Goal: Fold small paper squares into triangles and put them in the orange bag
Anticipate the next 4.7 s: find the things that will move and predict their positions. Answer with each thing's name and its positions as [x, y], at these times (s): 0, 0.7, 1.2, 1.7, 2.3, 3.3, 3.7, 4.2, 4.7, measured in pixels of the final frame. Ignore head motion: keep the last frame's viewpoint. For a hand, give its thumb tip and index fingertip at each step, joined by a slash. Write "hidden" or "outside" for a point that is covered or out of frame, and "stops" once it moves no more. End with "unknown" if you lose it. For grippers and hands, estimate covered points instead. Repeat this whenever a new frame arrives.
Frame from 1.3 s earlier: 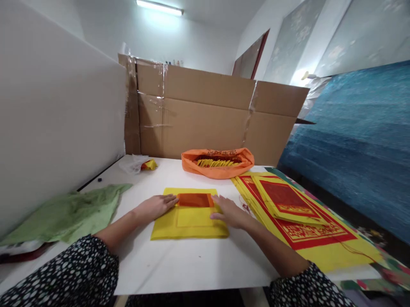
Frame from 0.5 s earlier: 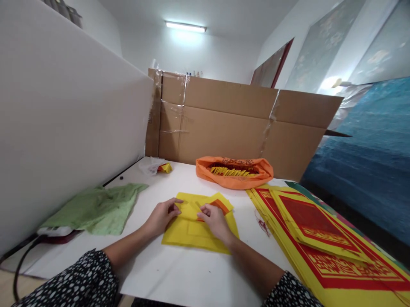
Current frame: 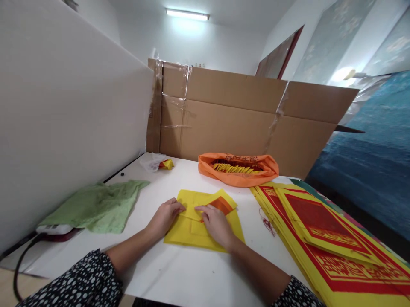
yellow paper square with orange foil: [205, 206] [213, 205] [213, 208] [220, 209] [208, 207] [213, 205] [212, 204] [215, 206] [217, 207]
left hand: [181, 209]/[186, 213] [183, 226]/[197, 218] [201, 225]/[205, 214] [202, 224]/[211, 222] [195, 219]/[203, 219] [189, 201]/[193, 203] [189, 200]/[193, 203] [194, 211]/[196, 214] [203, 233]/[208, 216]
right hand: [206, 213]/[195, 208] [201, 215]/[194, 213] [207, 244]/[207, 221] [214, 211]/[210, 210] [215, 210]/[213, 199] [210, 210]/[202, 207] [210, 210]/[202, 207] [210, 211]/[202, 207] [216, 221]/[208, 212]

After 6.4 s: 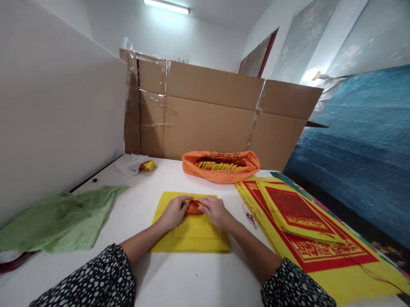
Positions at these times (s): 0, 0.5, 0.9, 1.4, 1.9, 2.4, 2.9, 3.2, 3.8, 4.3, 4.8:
yellow paper square with orange foil: [194, 207] [193, 213] [194, 213] [191, 213] [192, 210] [190, 219] [189, 216] [189, 217] [189, 216] [192, 216] [193, 217]
left hand: [189, 203]/[193, 198] [186, 210]/[193, 208] [186, 210]/[194, 207] [183, 219]/[191, 206] [196, 205]/[195, 203] [184, 217]/[189, 217] [187, 228]/[199, 211] [192, 215]/[185, 221] [192, 216]/[184, 221] [189, 216]/[181, 218] [188, 215]/[180, 217]
right hand: [200, 206]/[196, 199] [203, 219]/[197, 209] [203, 219]/[196, 209] [196, 242]/[191, 215] [203, 223]/[205, 196] [202, 238]/[186, 233] [193, 221]/[197, 226] [191, 225]/[194, 223] [191, 228]/[194, 222] [186, 263]/[190, 228] [183, 266]/[188, 230]

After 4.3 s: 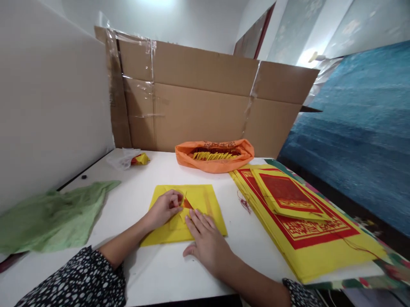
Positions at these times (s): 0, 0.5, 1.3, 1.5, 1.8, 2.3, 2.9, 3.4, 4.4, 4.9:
yellow paper square with orange foil: [187, 207] [188, 208] [181, 203] [180, 202] [174, 186] [188, 214] [184, 210] [184, 204] stops
left hand: [183, 207]/[175, 210] [182, 207]/[174, 210] [175, 206]/[179, 188] [175, 204]/[171, 181] [177, 198]/[175, 181] [179, 214]/[191, 206] [180, 221]/[189, 211] [180, 200]/[180, 205] [180, 202]/[179, 205] [181, 205]/[182, 190]
right hand: [182, 252]/[185, 218] [179, 255]/[183, 221] [185, 217]/[187, 195] [183, 217]/[186, 189] [180, 198]/[181, 190] [194, 216]/[181, 214] [188, 214]/[187, 214] [185, 222]/[178, 219] [175, 241]/[180, 215] [176, 245]/[180, 217]

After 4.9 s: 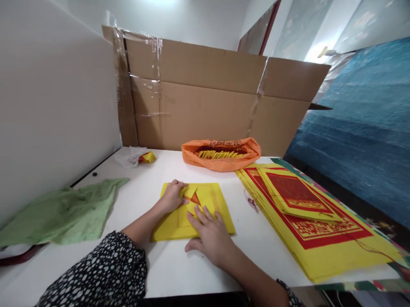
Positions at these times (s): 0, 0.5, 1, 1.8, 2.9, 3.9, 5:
yellow paper square with orange foil: [193, 200] [187, 195] [188, 191] [191, 199] [189, 190] hidden hidden
yellow paper square with orange foil: [189, 214] [189, 214] [189, 214] [189, 214] [189, 214] [189, 214] [195, 207]
left hand: [188, 202]/[189, 188] [184, 186]/[183, 185] [184, 182]/[184, 185] [189, 191]/[189, 179] [193, 190]/[188, 179] [183, 192]/[187, 191] [196, 239]/[212, 217]
right hand: [185, 240]/[188, 213] [188, 206]/[190, 195] [192, 194]/[198, 200] [201, 189]/[190, 186] [192, 192]/[199, 193] [194, 151]/[197, 148] unknown

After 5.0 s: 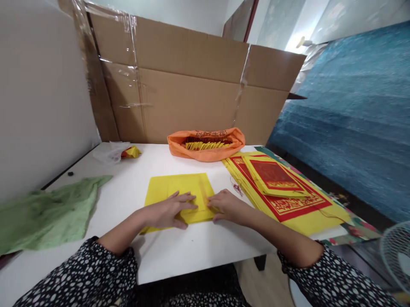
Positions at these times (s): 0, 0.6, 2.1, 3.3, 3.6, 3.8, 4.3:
yellow paper square with orange foil: [183, 199] [183, 198] [193, 199] [188, 198] [188, 198] [187, 197] [185, 192]
left hand: [185, 228]/[200, 207] [186, 229]/[199, 206] [187, 205]/[192, 193] [188, 212]/[191, 194] [169, 220]/[178, 201] [165, 205]/[172, 195] [163, 214]/[168, 215]

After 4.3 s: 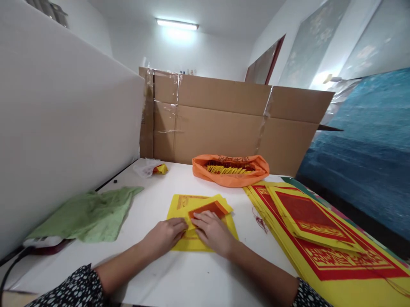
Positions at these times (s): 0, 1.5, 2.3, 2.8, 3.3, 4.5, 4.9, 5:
yellow paper square with orange foil: [206, 212] [210, 213] [210, 215] [214, 209] [206, 212] [209, 212] stops
left hand: [184, 229]/[188, 232] [184, 229]/[193, 221] [197, 235]/[202, 218] [197, 221]/[204, 214] [191, 222]/[199, 217] [185, 205]/[189, 208] [189, 225]/[197, 218] [191, 230]/[198, 218]
right hand: [197, 229]/[190, 223] [197, 218]/[193, 220] [206, 242]/[201, 229] [208, 215]/[211, 210] unknown

